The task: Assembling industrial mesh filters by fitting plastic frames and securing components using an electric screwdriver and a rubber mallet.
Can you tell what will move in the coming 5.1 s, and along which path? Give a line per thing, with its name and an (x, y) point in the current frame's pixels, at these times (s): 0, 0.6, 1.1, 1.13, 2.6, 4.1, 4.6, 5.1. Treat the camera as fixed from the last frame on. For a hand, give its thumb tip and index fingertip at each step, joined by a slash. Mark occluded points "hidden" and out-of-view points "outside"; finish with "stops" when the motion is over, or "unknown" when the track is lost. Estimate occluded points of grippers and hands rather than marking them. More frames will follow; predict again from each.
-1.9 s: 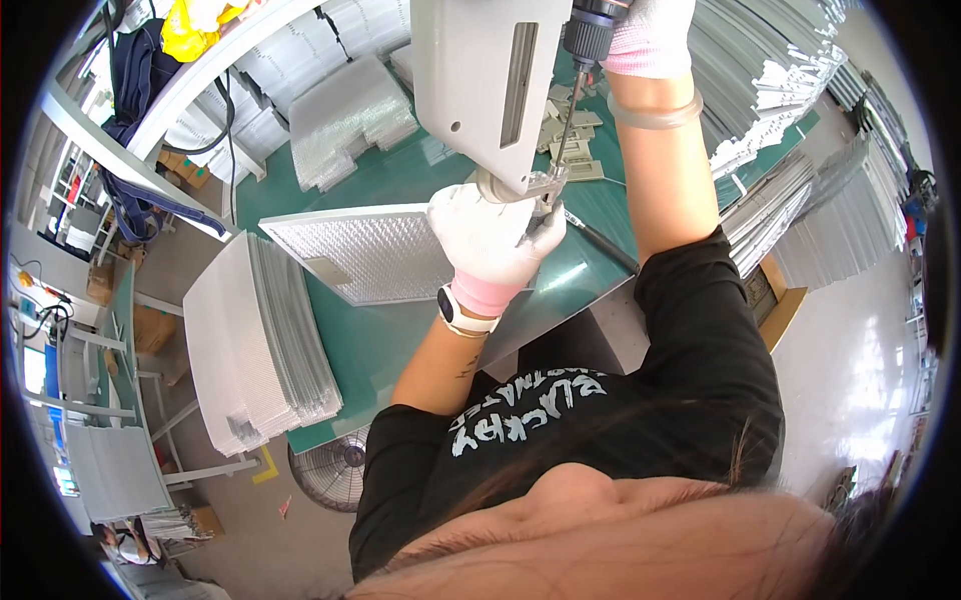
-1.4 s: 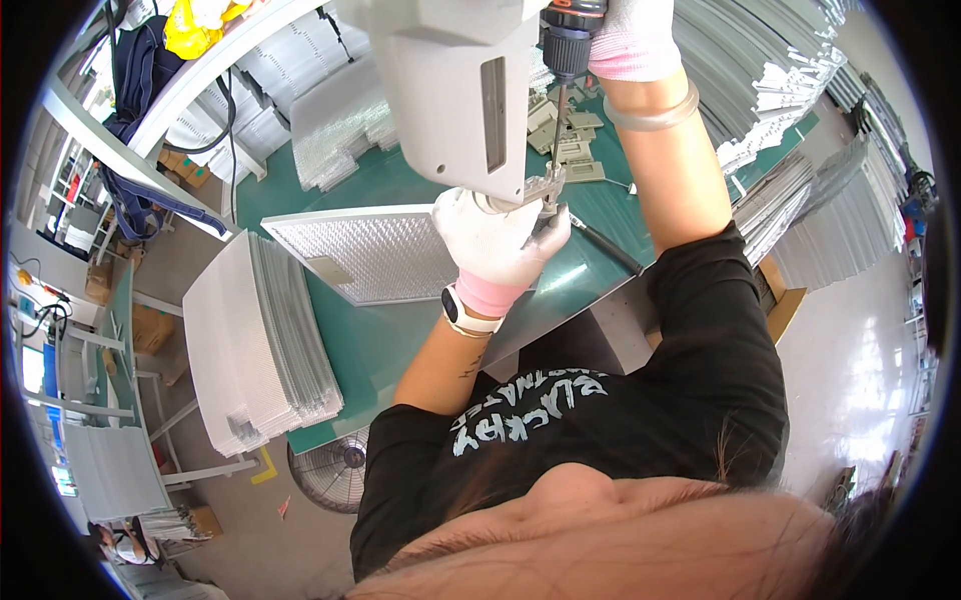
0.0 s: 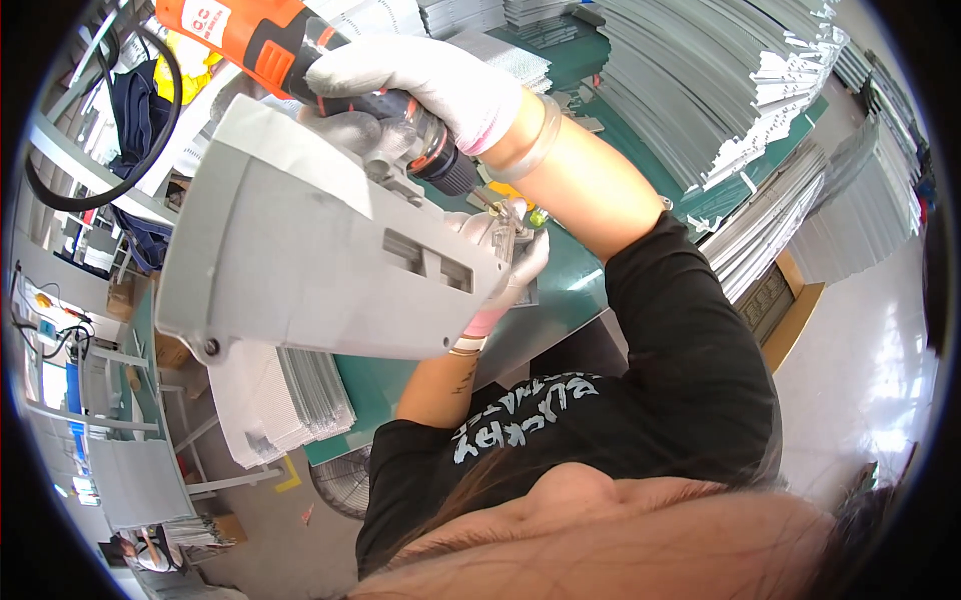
orange electric screwdriver with screw feeder: (345, 102) (338, 50) (536, 52) (525, 56) (483, 208) hidden (493, 87) (493, 87)
framed mesh filter: (521, 288) (464, 307) (427, 319) (430, 322) (527, 379) (420, 293) (422, 279) (436, 277)
left hand: (535, 232)/(519, 213) (537, 245)/(521, 231) (499, 409)/(475, 402) (492, 422)/(472, 417) (510, 375)/(496, 356) (362, 196)/(344, 201) (337, 184)/(321, 186) (451, 257)/(455, 207)
right hand: (313, 84)/(300, 129) (384, 87)/(346, 78) outside outside (450, 183)/(449, 237) unknown

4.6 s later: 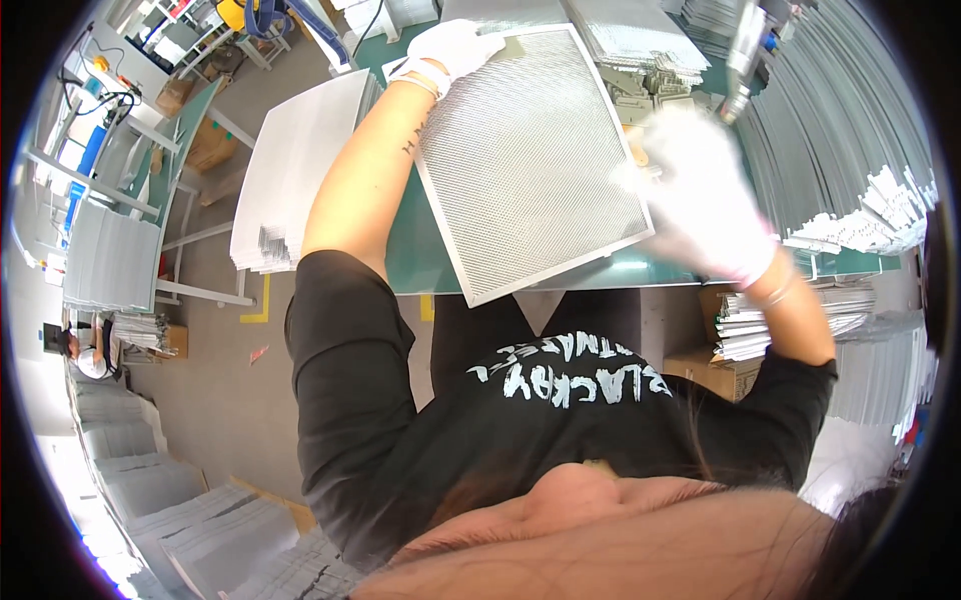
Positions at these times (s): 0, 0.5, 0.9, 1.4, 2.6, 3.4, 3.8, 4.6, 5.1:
framed mesh filter: (526, 165) (561, 160) (563, 153) (565, 155) (501, 123) (586, 259) hidden hidden hidden
rubber mallet with black handle: (684, 225) (684, 225) (680, 219) (647, 213) (864, 189) (718, 220) (675, 229) stops
fine notched mesh sheet: hidden hidden hidden hidden (319, 137) (319, 137) (319, 137) (304, 155) (297, 149)
left hand: (501, 40)/(479, 37) (611, 140)/(625, 108) (630, 152)/(643, 136) (619, 153)/(625, 140) (633, 156)/(612, 68) (319, 294)/(348, 277) (397, 159)/(371, 106) (345, 218)/(303, 204) (261, 176)/(241, 168)
right hand: (651, 215)/(620, 176) (609, 209)/(616, 188) (684, 247)/(693, 239) (627, 246)/(628, 229) (805, 220)/(820, 150) (662, 283)/(669, 246) unknown

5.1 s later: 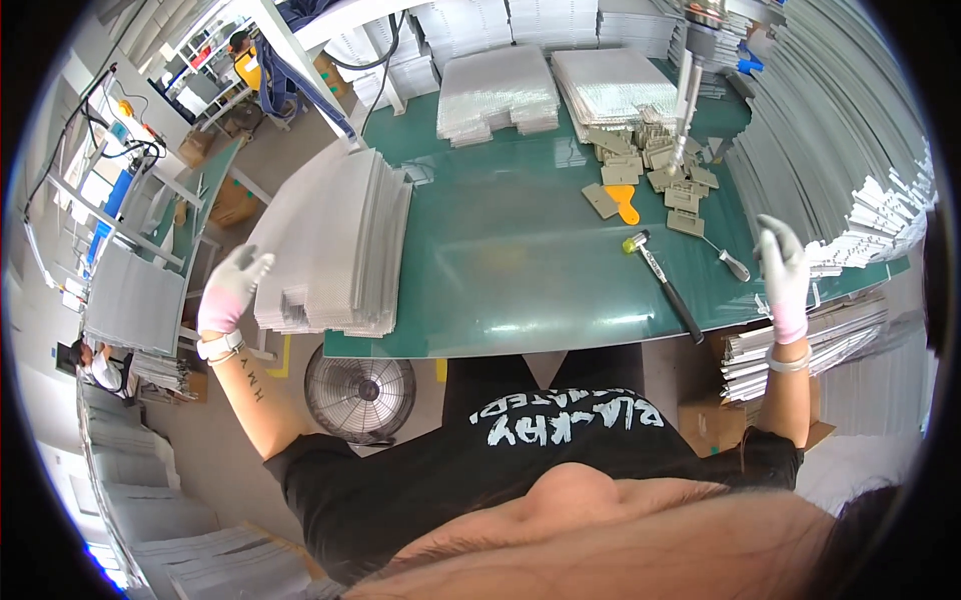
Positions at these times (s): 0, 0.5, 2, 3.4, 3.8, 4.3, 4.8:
fine notched mesh sheet: (305, 232) (273, 209) (496, 238) (495, 243) (499, 241) (500, 247) (530, 236)
notched metal mesh sheet: (497, 87) (497, 87) (487, 92) (492, 233) (499, 237) (500, 244) (530, 233)
left hand: (274, 258)/(255, 247) (254, 273)/(241, 262) (511, 280)/(508, 254) (462, 279)/(418, 241) (463, 279)/(425, 242) (462, 280)/(429, 243) (462, 273)/(446, 229)
right hand: (766, 233)/(761, 217) (695, 264)/(688, 253) (534, 91)/(557, 85) (572, 291)/(592, 246) (566, 296)/(580, 258) (564, 299)/(572, 268) (590, 235)/(593, 217)

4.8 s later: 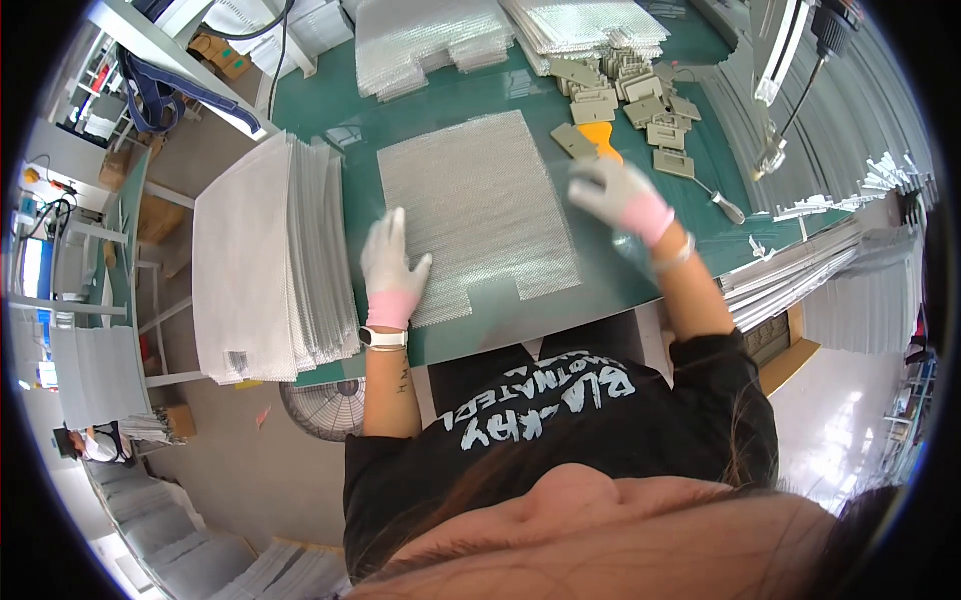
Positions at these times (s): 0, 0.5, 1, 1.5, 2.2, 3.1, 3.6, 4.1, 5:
shiny notched metal mesh sheet: (589, 21) (577, 5) (594, 13) (598, 8) (581, 23) (545, 7) (523, 55) (519, 189) (514, 199)
shiny notched metal mesh sheet: hidden hidden hidden hidden (595, 32) (595, 29) (599, 64) (600, 34) (600, 34)
left hand: (426, 253)/(398, 207) (460, 246)/(436, 202) (495, 267)/(472, 217) (507, 235)/(482, 203) (543, 67)/(525, 36) (508, 35)/(482, 5) (466, 147)/(405, 102) (476, 277)/(442, 244) (468, 271)/(436, 238)
right hand: (576, 192)/(574, 167) (572, 24)/(603, 15) (588, 60)/(619, 38) (686, 25)/(686, 20) (635, 112)/(670, 88) (632, 63)/(639, 48) (641, 152)/(665, 99) (595, 242)/(597, 200) (585, 242)/(585, 213)

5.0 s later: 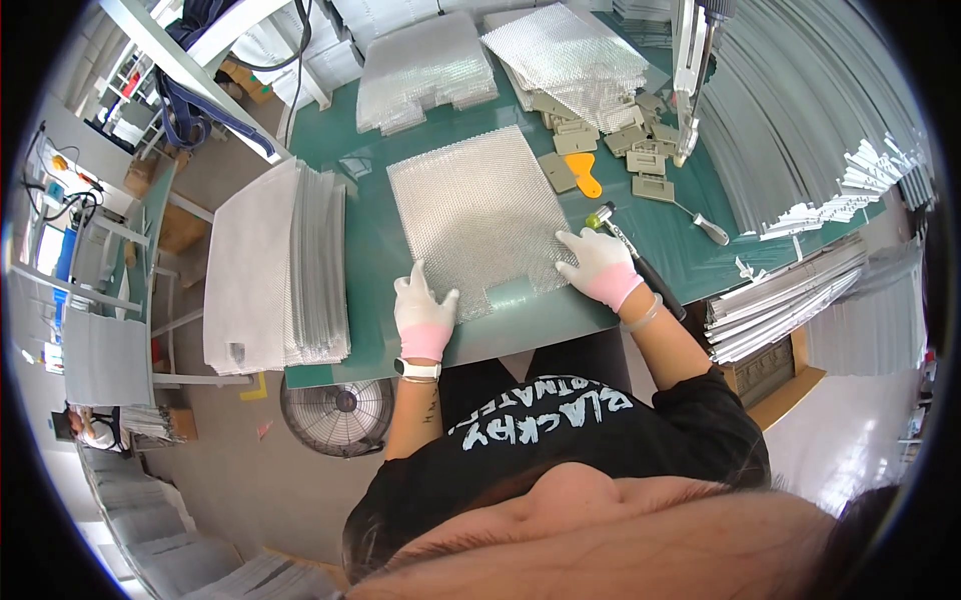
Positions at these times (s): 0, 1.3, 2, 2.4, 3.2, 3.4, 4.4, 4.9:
shiny notched metal mesh sheet: (480, 220) (483, 280) (484, 280) (477, 284) stops
gray plastic filter latch: (557, 172) (525, 376) (519, 367) (514, 365) stops
left hand: (453, 292)/(424, 260) (482, 366)/(494, 363) (483, 368)/(498, 363) (508, 372)/(518, 372) (494, 369)/(506, 367) (489, 373)/(500, 367) (470, 362)/(491, 363) (485, 376)/(497, 365)
right hand: (563, 266)/(565, 239) (528, 370)/(512, 360) (525, 367)/(515, 373) (517, 368)/(512, 372) (537, 342)/(537, 352) (538, 341)/(538, 350) (513, 361)/(509, 367) (516, 361)/(510, 366)

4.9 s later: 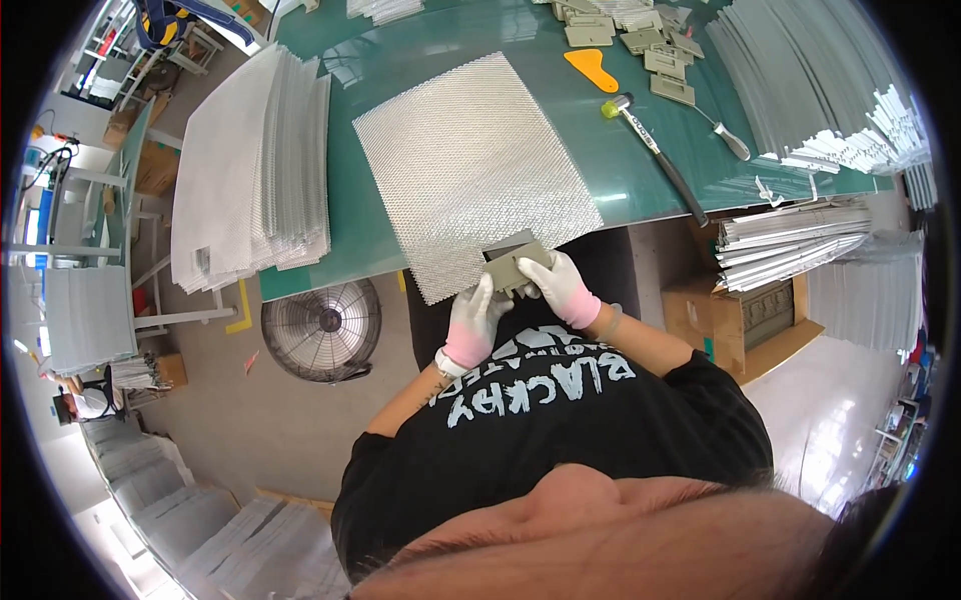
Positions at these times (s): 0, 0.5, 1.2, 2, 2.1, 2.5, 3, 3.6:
shiny notched metal mesh sheet: (475, 172) (473, 163) (500, 188) (488, 117) stops
gray plastic filter latch: (517, 265) (527, 260) (581, 259) (501, 186) stops
long silver frame strip: hidden hidden hidden (783, 240) (787, 240) (728, 246) (547, 300) (603, 246)
left hand: (484, 279)/(497, 268) (522, 203)/(530, 148) (556, 243)/(563, 186) (569, 289)/(592, 264) (575, 299)/(597, 274) (608, 274)/(620, 254) (245, 303)/(314, 269) (486, 293)/(468, 251)
right hand: (520, 262)/(512, 269) (534, 245)/(518, 256) (576, 249)/(566, 248) (728, 264)/(724, 258) (728, 266)/(723, 261) (596, 282)/(596, 274) (806, 267)/(792, 245) (591, 115)/(583, 116)

